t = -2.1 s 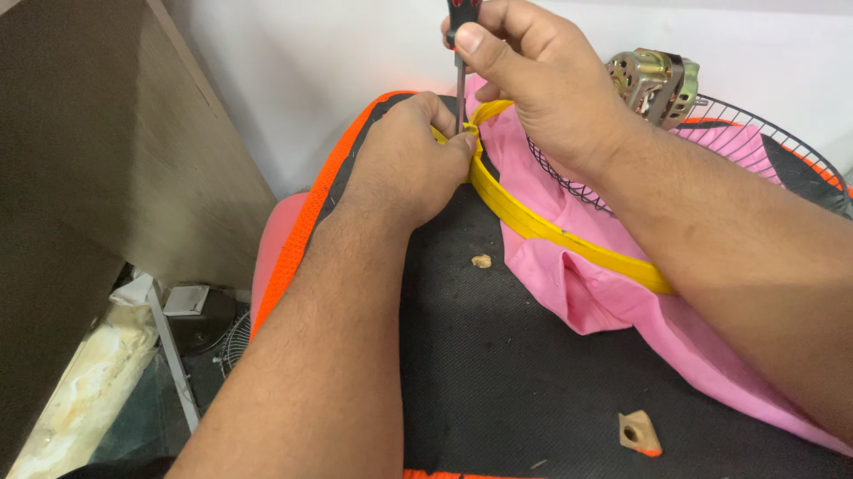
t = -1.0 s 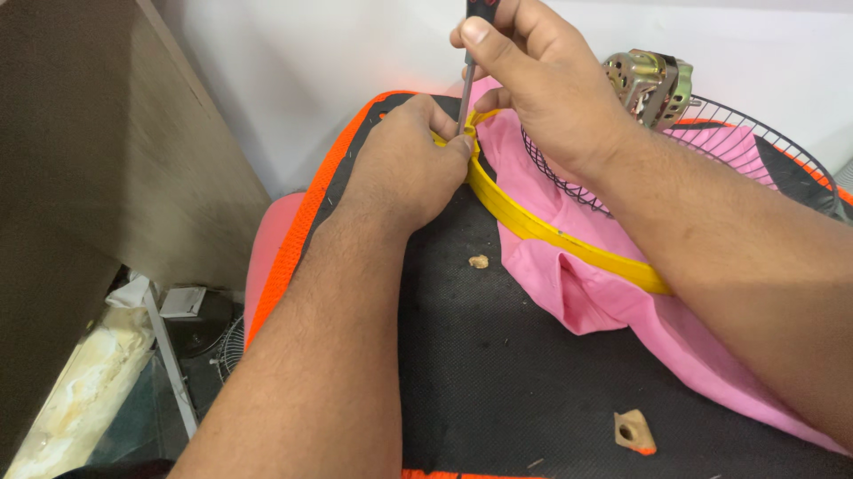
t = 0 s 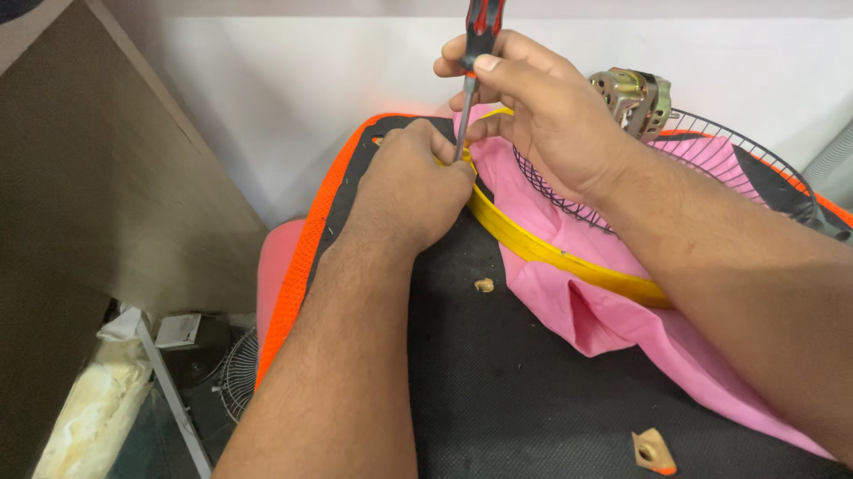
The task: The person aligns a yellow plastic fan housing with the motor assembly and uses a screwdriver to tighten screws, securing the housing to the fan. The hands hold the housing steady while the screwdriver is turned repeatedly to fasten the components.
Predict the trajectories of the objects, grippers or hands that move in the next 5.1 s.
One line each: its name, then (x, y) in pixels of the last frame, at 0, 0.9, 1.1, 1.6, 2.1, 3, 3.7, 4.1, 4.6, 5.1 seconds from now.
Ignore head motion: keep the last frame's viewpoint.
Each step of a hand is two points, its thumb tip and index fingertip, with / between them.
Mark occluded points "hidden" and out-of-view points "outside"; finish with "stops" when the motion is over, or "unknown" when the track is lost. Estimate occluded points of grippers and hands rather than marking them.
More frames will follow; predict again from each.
red and black screwdriver: (480, 40) (482, 46) (481, 58) (480, 60) (487, 57) (484, 44) stops
left hand: (465, 169)/(448, 173) (465, 166)/(443, 160) (464, 168)/(441, 166) (467, 167)/(443, 168) (470, 167)/(447, 169) (447, 197)/(441, 134) stops

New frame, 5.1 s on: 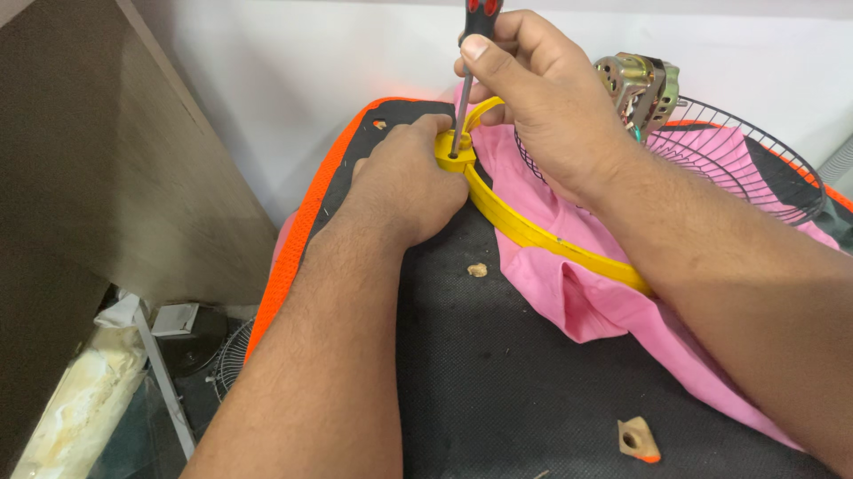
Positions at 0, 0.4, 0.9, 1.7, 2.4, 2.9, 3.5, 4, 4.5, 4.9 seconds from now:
red and black screwdriver: (480, 23) (486, 26) (487, 23) (463, 31) (473, 28) (482, 29) (477, 33) (474, 34) (479, 33) (474, 29)
yellow plastic fan housing ring: (508, 222) (507, 222) (509, 222) (494, 236) (499, 231) stops
left hand: (449, 183)/(441, 122) (449, 182)/(442, 122) (451, 182)/(442, 121) (446, 170)/(430, 136) (446, 170)/(433, 134) (444, 175)/(433, 131) (445, 176)/(431, 133) (442, 191)/(423, 130) (442, 189)/(414, 127) (444, 191)/(415, 127)
right hand: (477, 43)/(465, 47) (468, 47)/(462, 51) (474, 44)/(475, 56) (466, 51)/(451, 61) (464, 51)/(459, 44) (471, 50)/(459, 54) (476, 50)/(450, 49) (474, 56)/(454, 48) (468, 54)/(468, 53) (473, 48)/(458, 55)

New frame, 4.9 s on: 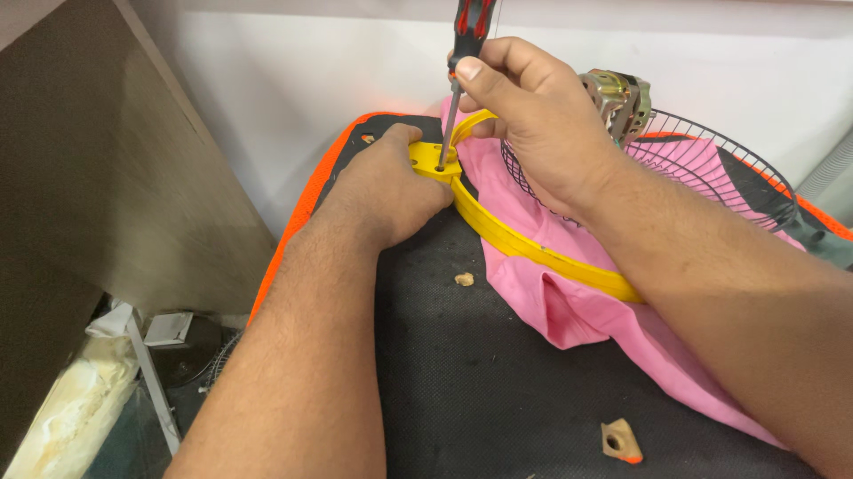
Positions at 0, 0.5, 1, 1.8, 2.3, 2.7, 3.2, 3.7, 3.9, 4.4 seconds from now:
left hand: (438, 198)/(410, 136) (440, 198)/(411, 139) (441, 198)/(411, 141) (441, 195)/(413, 156) (439, 195)/(410, 145) (438, 197)/(405, 138) stops

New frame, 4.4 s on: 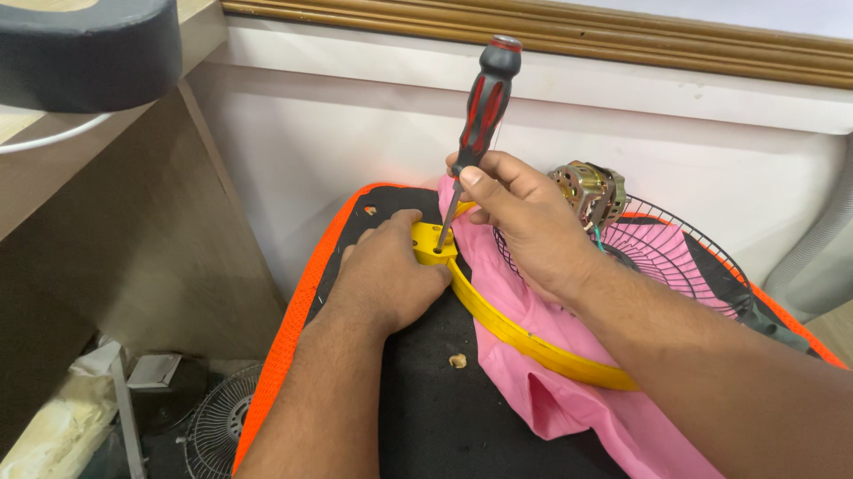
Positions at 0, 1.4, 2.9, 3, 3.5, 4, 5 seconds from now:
red and black screwdriver: (473, 144) (541, 139) (499, 136) (505, 136) (533, 127) (487, 140) (488, 140)
left hand: (440, 275)/(410, 214) (452, 266)/(415, 216) (459, 274)/(428, 237) (461, 283)/(431, 246) (461, 290)/(441, 243) stops
right hand: (467, 174)/(449, 170) (520, 151)/(517, 153) (492, 154)/(468, 155) (498, 151)/(475, 157) (523, 138)/(500, 143) (472, 158)/(457, 157) (468, 158)/(458, 162)

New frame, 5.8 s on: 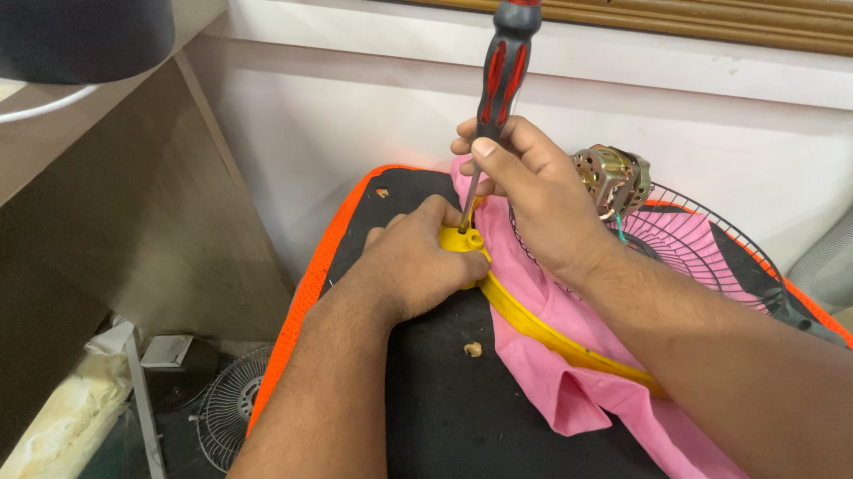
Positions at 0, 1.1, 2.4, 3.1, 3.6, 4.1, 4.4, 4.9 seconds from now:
red and black screwdriver: (492, 117) (509, 110) (504, 114) (505, 114) (507, 112) (510, 113) (483, 120) (484, 114)
right hand: (482, 144)/(462, 135) (493, 141)/(492, 138) (509, 130)/(467, 131) (497, 143)/(477, 133) (510, 139)/(478, 129) (504, 136)/(477, 131) (473, 157)/(469, 144) (485, 144)/(466, 136)

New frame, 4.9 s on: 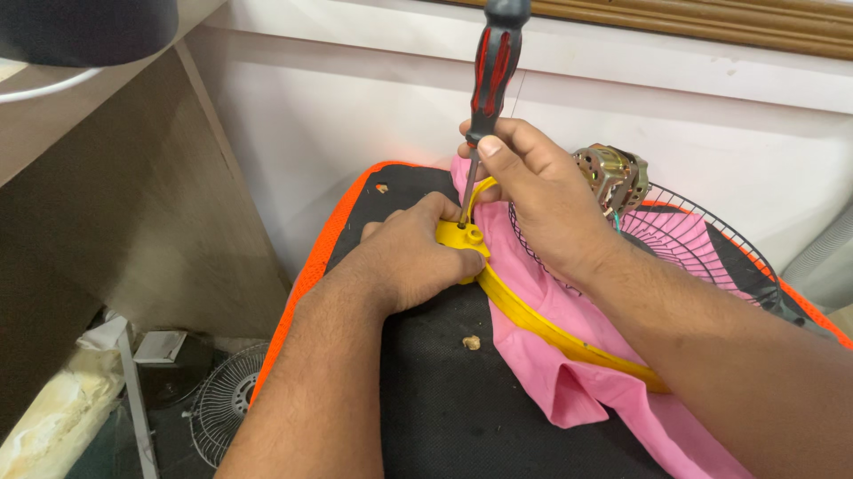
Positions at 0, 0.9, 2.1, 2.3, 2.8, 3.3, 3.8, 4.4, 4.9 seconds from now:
red and black screwdriver: (485, 112) (489, 112) (502, 125) (511, 118) (495, 125) (474, 126) (479, 125) stops
right hand: (486, 141)/(467, 133) (486, 142)/(474, 135) (489, 150)/(479, 149) (495, 145)/(482, 143) (477, 158)/(473, 150) (471, 158)/(462, 155) (480, 156)/(445, 139) (482, 154)/(452, 140) (476, 156)/(447, 144)

